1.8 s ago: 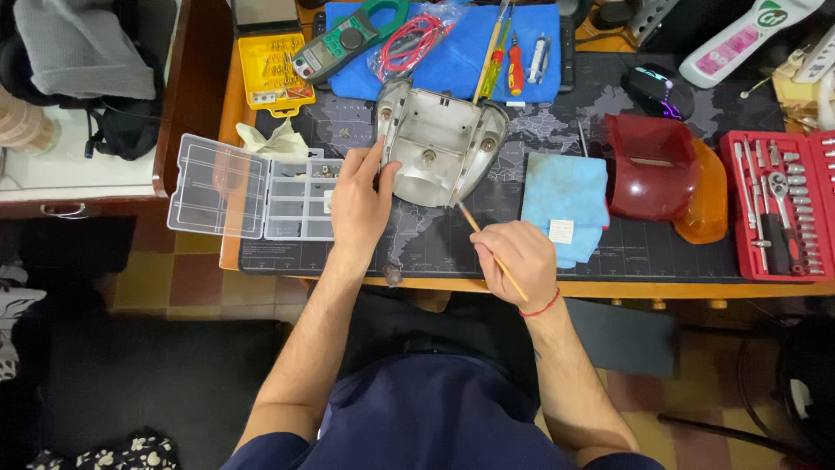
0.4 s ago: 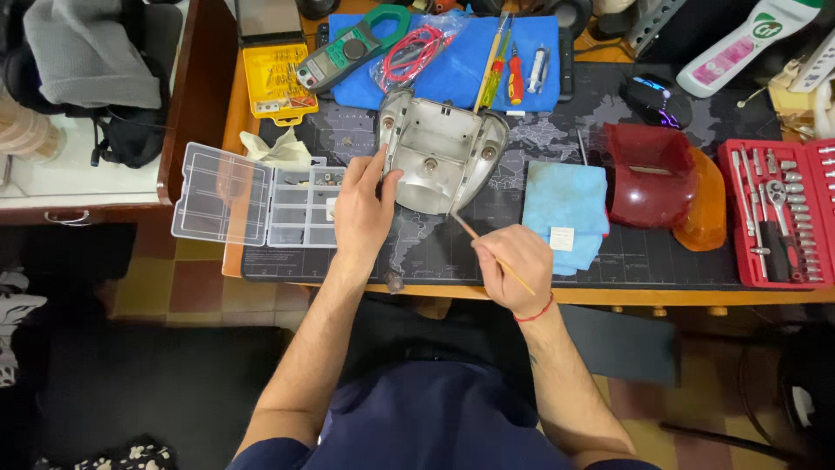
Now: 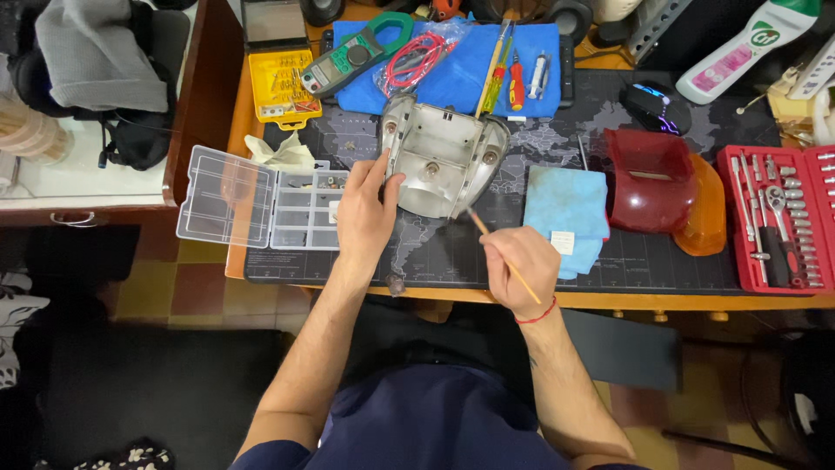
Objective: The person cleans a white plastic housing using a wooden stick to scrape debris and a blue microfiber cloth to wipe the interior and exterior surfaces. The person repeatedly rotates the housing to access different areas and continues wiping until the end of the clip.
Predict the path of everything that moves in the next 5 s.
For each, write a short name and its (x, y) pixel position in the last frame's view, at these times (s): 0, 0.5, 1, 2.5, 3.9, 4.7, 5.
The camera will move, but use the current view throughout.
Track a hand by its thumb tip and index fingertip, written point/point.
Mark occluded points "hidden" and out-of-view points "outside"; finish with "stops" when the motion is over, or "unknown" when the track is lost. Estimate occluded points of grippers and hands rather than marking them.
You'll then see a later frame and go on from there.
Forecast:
thin wooden stick brush: (502, 255) (492, 255) (532, 234) (476, 270) (478, 274) (493, 258) (489, 261)
right hand: (487, 246)/(476, 247) (481, 249)/(474, 254) (513, 221)/(504, 220) (467, 269)/(463, 260) (468, 267)/(462, 262) (481, 249)/(473, 248) (478, 254)/(471, 252)

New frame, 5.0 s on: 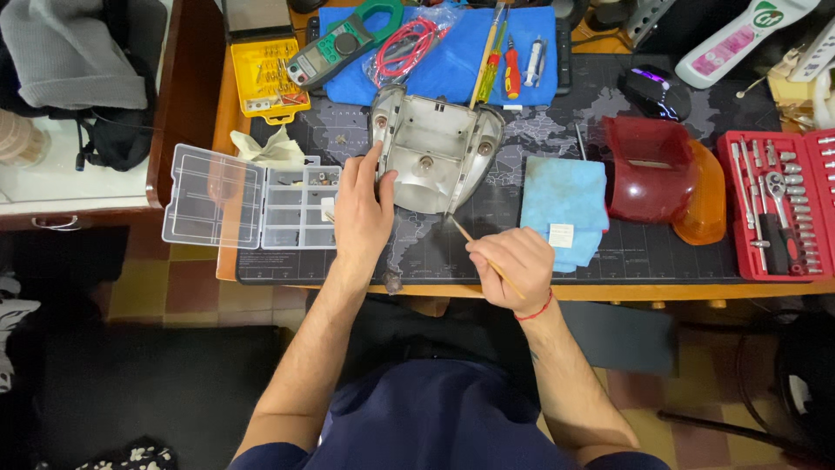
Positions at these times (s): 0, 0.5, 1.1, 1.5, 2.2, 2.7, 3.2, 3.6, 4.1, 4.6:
thin wooden stick brush: (487, 257) (505, 243) (507, 229) (518, 216) (532, 178) (553, 149) (534, 107) (533, 110) (530, 165) (499, 230)
left hand: (391, 171)/(378, 146) (391, 172)/(379, 146) (394, 171)/(386, 144) (444, 202)/(432, 206) (444, 206)/(430, 203) (444, 207)/(430, 205) (444, 204)/(431, 205) (443, 203)/(430, 205) (439, 196)/(426, 202) (435, 192)/(424, 197)
right hand: (476, 250)/(468, 248) (493, 230)/(478, 231) (496, 216)/(482, 219) (507, 204)/(493, 205) (512, 166)/(498, 174) (534, 140)/(513, 151) (522, 98)/(511, 113) (516, 102)/(509, 124) (506, 157)/(498, 172) (484, 224)/(476, 222)

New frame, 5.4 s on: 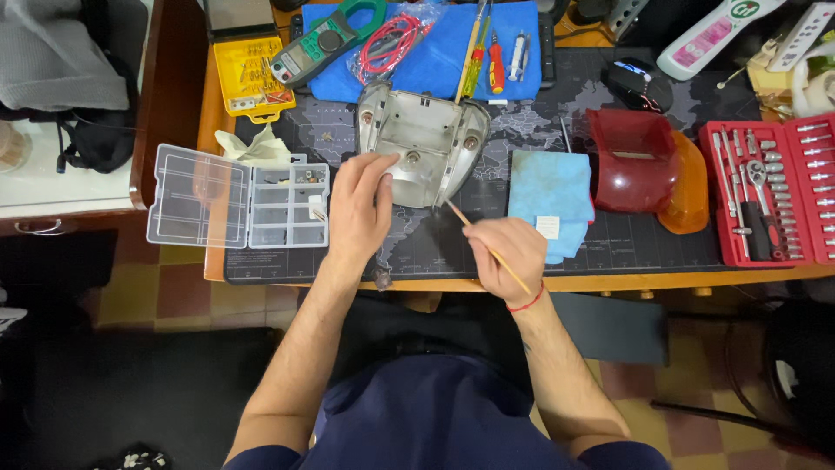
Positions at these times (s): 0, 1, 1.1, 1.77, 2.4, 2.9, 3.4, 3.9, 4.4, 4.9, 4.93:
thin wooden stick brush: (489, 247) (515, 197) (517, 193) (498, 161) stops
light blue microfiber cloth: (551, 200) (551, 200) (551, 200) (551, 200) (549, 178) (354, 221) (371, 216) (362, 222) (424, 224) (488, 227) (489, 225)
left hand: (386, 175)/(398, 156) (384, 151)/(367, 161) (388, 153)/(366, 161) (383, 179)/(381, 168) (353, 193)/(361, 181) (318, 229)/(336, 216) (322, 227)/(341, 217) (330, 228)/(348, 219) stops
right hand: (470, 238)/(462, 238) (509, 205)/(498, 187) (515, 201)/(500, 182) (503, 176)/(501, 158) (550, 190)/(553, 168) (380, 244)/(362, 223) (399, 243)/(386, 220) (398, 251)/(372, 236) (458, 247)/(432, 241) (521, 242)/(488, 235) (517, 241)/(485, 234)

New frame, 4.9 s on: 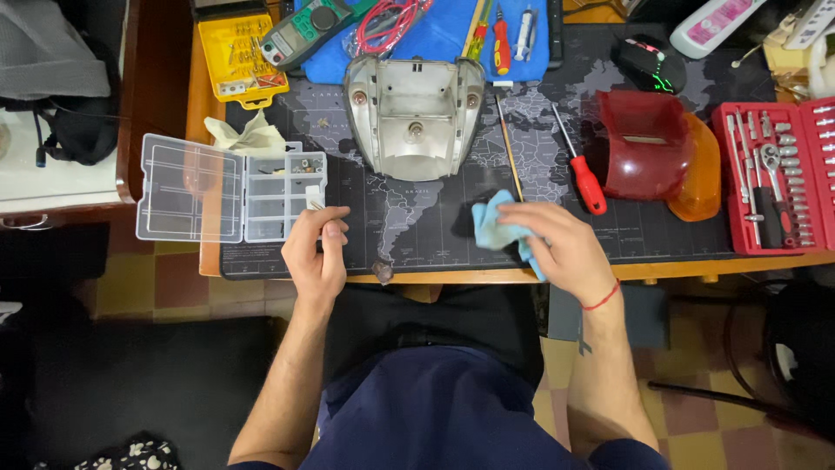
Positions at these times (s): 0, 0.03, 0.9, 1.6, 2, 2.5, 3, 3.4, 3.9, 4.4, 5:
light blue microfiber cloth: (502, 227) (503, 225) (479, 238) (495, 214) (454, 267) (519, 216) (485, 272) (478, 223) (477, 237) (493, 221) (507, 229)
left hand: (328, 219)/(348, 211) (328, 219)/(349, 211) (331, 216)/(351, 208) (333, 216)/(351, 208) (332, 215)/(350, 207) (330, 218)/(350, 211) (332, 218)/(350, 209) (330, 218)/(349, 209) (331, 216)/(347, 207) (333, 216)/(349, 207) (350, 200)/(362, 189)
right hand: (528, 233)/(494, 227) (524, 232)/(491, 226) (485, 238)/(457, 240) (500, 226)/(468, 225) (449, 267)/(419, 271) (538, 222)/(506, 210) (504, 266)/(472, 271) (494, 220)/(463, 213) (479, 232)/(446, 237) (494, 231)/(468, 221) (506, 232)/(485, 215)

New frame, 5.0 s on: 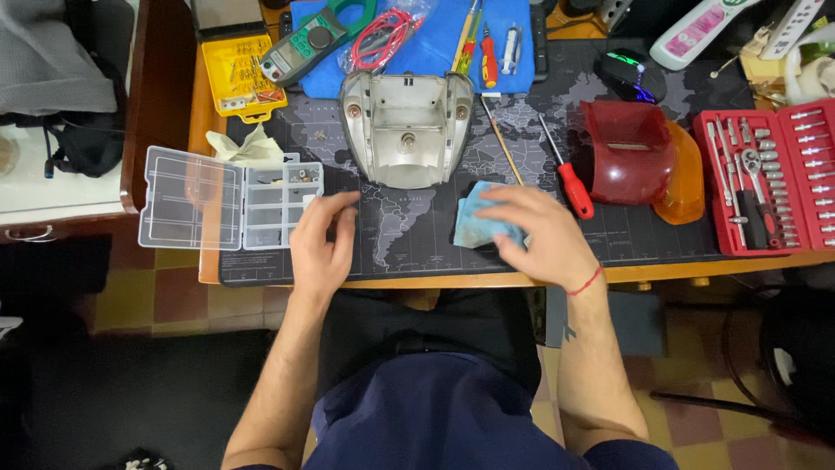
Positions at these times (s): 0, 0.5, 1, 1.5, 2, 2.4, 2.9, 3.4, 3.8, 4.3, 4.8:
white plastic lamp housing: (407, 128) (407, 128) (406, 130) (407, 132) (405, 133) (412, 140) (421, 147) (420, 151) (417, 148) stops
thin wooden stick brush: (502, 142) (504, 138) (512, 138) (518, 130) (505, 169) (515, 184) (539, 205) (492, 231) (484, 240) (495, 224) (505, 226)
light blue microfiber cloth: (485, 217) (516, 210) stops
left hand: (346, 205)/(358, 194) (346, 163)/(374, 150) (355, 163)/(375, 169) (356, 173)/(379, 172) (356, 170)/(376, 175) (373, 173)/(393, 175) (399, 181)/(413, 178) (400, 186)/(419, 183) (395, 191)/(424, 189) (395, 187)/(419, 187) (397, 190)/(416, 187)
right hand: (497, 234)/(476, 218) (514, 175)/(524, 168) (520, 176)/(528, 172) (529, 163)/(535, 161) (514, 203)/(517, 204) (536, 204)/(536, 202) (584, 211)/(585, 209) (524, 243)/(508, 240) (493, 251)/(483, 243) (514, 226)/(500, 226) (518, 229)/(506, 231)

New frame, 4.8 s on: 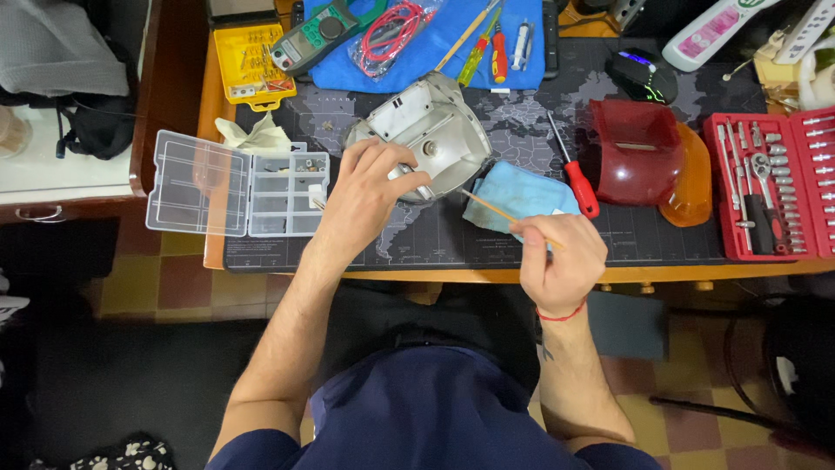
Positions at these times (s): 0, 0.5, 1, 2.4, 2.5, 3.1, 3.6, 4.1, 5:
white plastic lamp housing: (421, 140) (419, 138) (418, 136) (409, 132) (409, 132) (405, 129) (400, 129) (398, 129) (394, 132)
thin wooden stick brush: (511, 218) (494, 219) (488, 221) (492, 213) (485, 214) (504, 202) (523, 186) (514, 190) (503, 197)
left hand: (404, 183)/(423, 181) (399, 183)/(424, 181) (395, 180)/(419, 179) (388, 174)/(406, 173) (386, 174)/(405, 173) (378, 169)/(400, 169) (366, 168)/(391, 170) (365, 166)/(386, 171) (354, 171)/(376, 176)
right hand: (523, 225)/(512, 228) (514, 223)/(499, 227) (504, 223)/(493, 228) (511, 213)/(496, 219) (499, 216)/(491, 220) (528, 203)/(510, 208) (543, 188)/(523, 194) (539, 188)/(521, 197) (528, 195)/(512, 204)

